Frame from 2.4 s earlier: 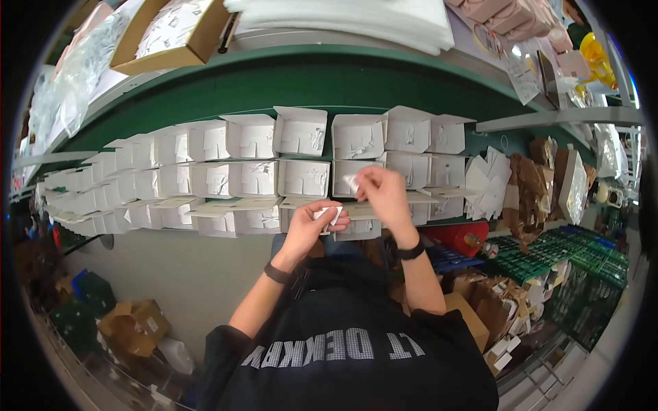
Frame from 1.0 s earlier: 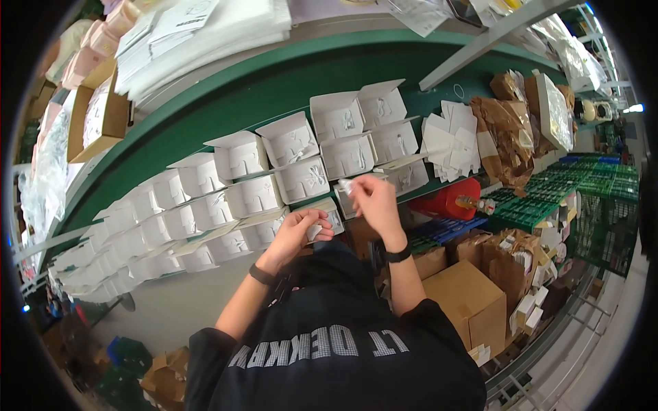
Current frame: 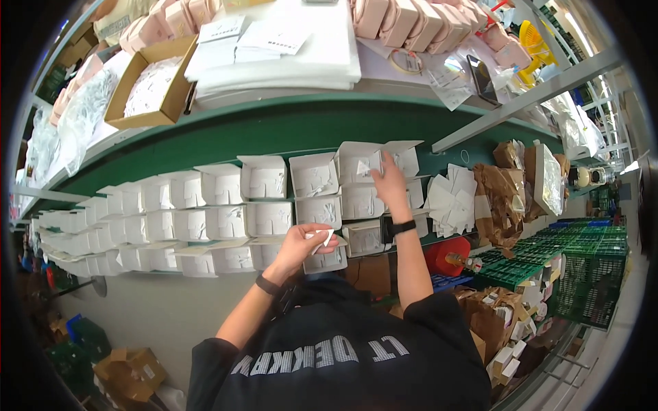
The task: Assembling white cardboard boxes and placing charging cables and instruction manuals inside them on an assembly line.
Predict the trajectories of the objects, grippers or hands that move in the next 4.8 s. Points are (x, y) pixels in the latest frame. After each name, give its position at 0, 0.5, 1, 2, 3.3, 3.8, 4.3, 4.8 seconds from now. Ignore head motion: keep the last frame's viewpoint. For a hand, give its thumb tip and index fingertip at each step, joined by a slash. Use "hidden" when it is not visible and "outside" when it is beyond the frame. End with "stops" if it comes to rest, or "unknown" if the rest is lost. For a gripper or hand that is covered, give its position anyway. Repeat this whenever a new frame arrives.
bunch of small white paper tags: (323, 239) (328, 264) (337, 257) (332, 261) hidden hidden hidden hidden
open white cardboard box: (359, 163) (359, 163) (359, 163) (359, 163) (359, 163) (359, 163) (359, 163) (372, 127)
left hand: (327, 233)/(331, 231) (336, 254)/(339, 258) (341, 249)/(345, 251) (332, 251)/(334, 255) (138, 93)/(107, 71) (322, 281)/(326, 261) (321, 265)/(321, 254) (278, 292)/(282, 288)
right hand: (376, 166)/(384, 155) (366, 241)/(361, 244) (377, 250)/(372, 246) (344, 252)/(340, 248) (402, 234)/(399, 218) (390, 169)/(390, 149) (388, 142)/(390, 143) (381, 89)/(386, 79)

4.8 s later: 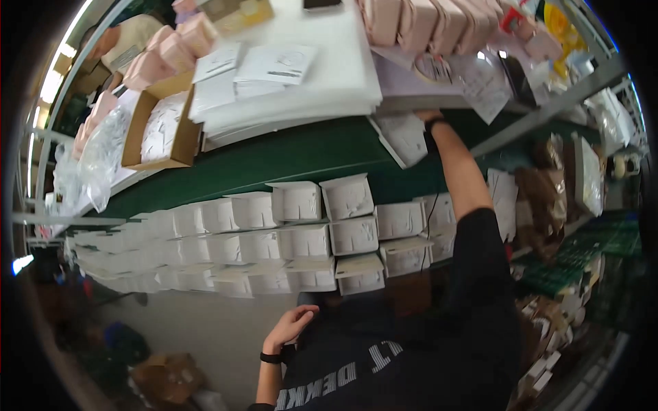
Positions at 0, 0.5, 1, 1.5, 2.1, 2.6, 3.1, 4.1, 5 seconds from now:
open white cardboard box: (403, 140) (377, 136) (351, 134) (351, 134) (314, 148) (312, 148) (301, 150) (387, 141) (380, 174)
open white cardboard box: (297, 202) (297, 202) (285, 168) (287, 167) (296, 201) stops
open white cardboard box: (347, 196) (347, 196) (326, 184) (328, 184) (338, 190) stops
left hand: (315, 317)/(319, 312) (304, 325)/(306, 320) (293, 326)/(295, 323) (286, 319)/(288, 313) (286, 313)/(286, 305) (289, 314)/(286, 305) (290, 313)/(286, 303) (301, 319)/(298, 309) (313, 306)/(313, 293)
right hand: (408, 97)/(411, 85) (324, 153)/(335, 143) (297, 148)/(298, 143) (309, 152)/(309, 146) (309, 125)/(309, 115) (330, 108)/(334, 93) (310, 125)/(315, 116) (415, 132)/(416, 130) (325, 192)/(338, 169)

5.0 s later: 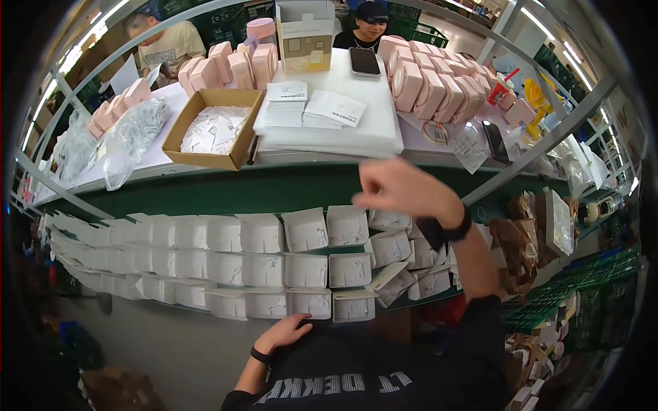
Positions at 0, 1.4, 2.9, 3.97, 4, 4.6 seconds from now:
stack of white instruction manuals: (334, 109) (203, 304) (180, 306) (192, 285) (195, 286) (208, 292)
left hand: (310, 326)/(310, 315) (218, 307)/(237, 293) (199, 321)/(214, 314) (206, 290)/(219, 277) (207, 289)/(219, 276) (215, 297)/(234, 288)
right hand: (362, 208)/(372, 194) (211, 319)/(198, 280) (212, 321)/(220, 315) (241, 252)/(248, 248) (243, 251)/(250, 246) (247, 295)/(255, 288)

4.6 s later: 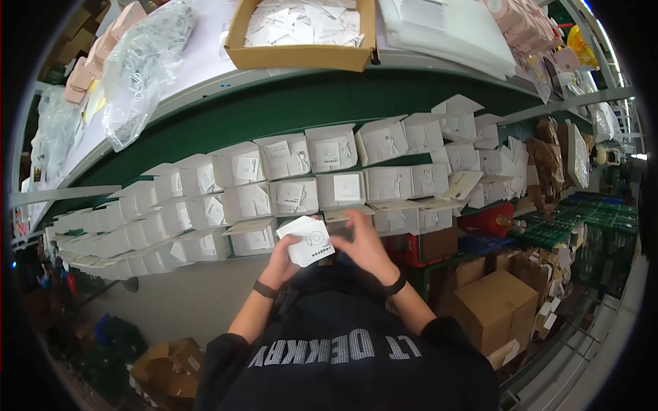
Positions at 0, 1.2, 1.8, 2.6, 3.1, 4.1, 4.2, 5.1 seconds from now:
stack of white instruction manuals: (306, 240) (351, 253) (367, 228) (371, 210) (388, 205) (411, 227) (407, 235) (452, 224)
white instruction manual: hidden hidden hidden (386, 181) (383, 146) stops
white instruction manual: hidden hidden hidden hidden (395, 191) (415, 137) stops
left hand: (299, 240)/(315, 222) (348, 256)/(363, 241) (365, 226)/(374, 208) (368, 212)/(372, 192) (384, 206)/(389, 187) (409, 223)/(415, 214) (407, 233)/(411, 227) (457, 220)/(459, 216)
right hand: (339, 227)/(347, 216) (398, 238)/(417, 222) (413, 202)/(421, 185) (397, 184)/(398, 175) (409, 189)/(409, 180) (435, 225)/(438, 217) (430, 234)/(430, 228) (474, 211)/(474, 209)

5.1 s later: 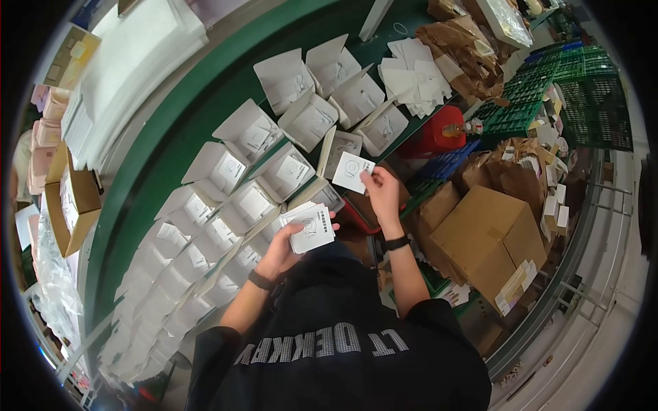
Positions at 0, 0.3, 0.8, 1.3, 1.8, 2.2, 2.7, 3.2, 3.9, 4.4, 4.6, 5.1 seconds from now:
stack of white instruction manuals: (309, 227) (318, 216) (323, 194) (302, 201) (313, 207) (299, 209) (293, 191) (284, 205) (295, 190) (301, 178) (303, 177) (301, 184)
white instruction manual: (353, 173) (348, 156) (348, 156) (348, 156) (348, 156) hidden hidden hidden hidden hidden hidden hidden
white instruction manual: hidden hidden hidden (376, 143) (381, 130) stops
white instruction manual: hidden hidden hidden hidden hidden hidden (314, 150) (313, 122) stops
white instruction manual: hidden hidden hidden hidden hidden hidden hidden (281, 175) (290, 87) stops
white instruction manual: hidden hidden hidden hidden hidden hidden hidden hidden (306, 166) (311, 124) (321, 109) (333, 69)
left hand: (304, 225)/(325, 206) (312, 218)/(330, 201) (318, 200)/(325, 183) (289, 199)/(299, 182) (310, 211)/(313, 191) (295, 211)/(299, 190) (293, 194)/(296, 180) (280, 200)/(284, 180) (287, 190)/(291, 173) (291, 172)/(298, 155) (299, 170)/(311, 152) (294, 179)/(304, 157)
right hand: (361, 175)/(362, 171) (338, 214)/(341, 193) (338, 188)/(339, 172) (383, 138)/(378, 141) (324, 204)/(324, 191) (329, 137)/(328, 134) (305, 165)/(309, 151) (291, 175)/(291, 165) (305, 173)/(310, 153) (316, 118)/(311, 118) (317, 112)/(316, 112) (334, 77)/(342, 72)

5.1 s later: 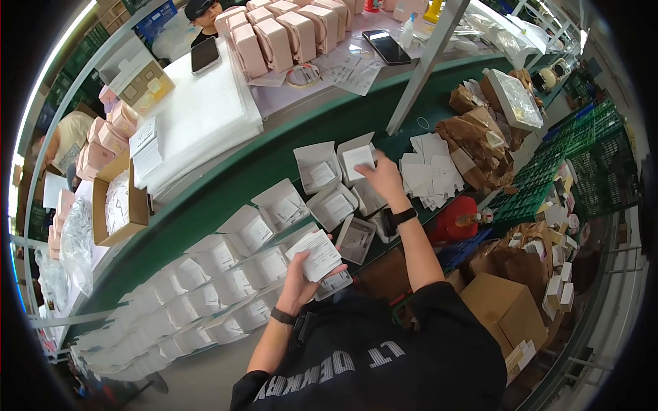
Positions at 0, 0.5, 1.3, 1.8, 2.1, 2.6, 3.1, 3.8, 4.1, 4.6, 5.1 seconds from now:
open white cardboard box: (318, 167) (318, 167) (318, 167) (307, 152) (331, 133) (264, 135) stops
open white cardboard box: (332, 206) (332, 206) (332, 206) (332, 206) (332, 206) (332, 206) (327, 205) (301, 156) (318, 158) (341, 134) (317, 131)
open white cardboard box: (368, 197) (368, 197) (368, 197) (368, 197) (368, 197) (368, 197) (360, 183) (345, 159) (365, 172) hidden hidden
stack of white instruction manuals: (316, 256) (322, 266) (290, 286) (269, 305) (269, 301) (269, 301) (271, 307) (270, 308) (272, 303) (268, 316) (269, 300)
white instruction manual: hidden (359, 223) (371, 189) (371, 189) (371, 189) hidden hidden hidden hidden hidden hidden
left hand: (311, 251)/(322, 235) (319, 259)/(328, 246) (286, 284)/(290, 266) (266, 305)/(263, 288) (266, 299)/(264, 283) (265, 298)/(263, 283) (270, 306)/(267, 290) (269, 308)/(265, 293) (270, 303)/(267, 288) (265, 314)/(260, 300) (267, 301)/(261, 286)
right hand: (356, 171)/(364, 167) (358, 225)/(359, 226) (374, 145)/(368, 127) (332, 137)/(336, 132) (338, 99)/(342, 89) (365, 182)/(351, 175) (342, 185)/(341, 179) (326, 139)/(329, 135) (346, 139)/(350, 135) (347, 97)/(349, 91) (353, 112)/(359, 109)

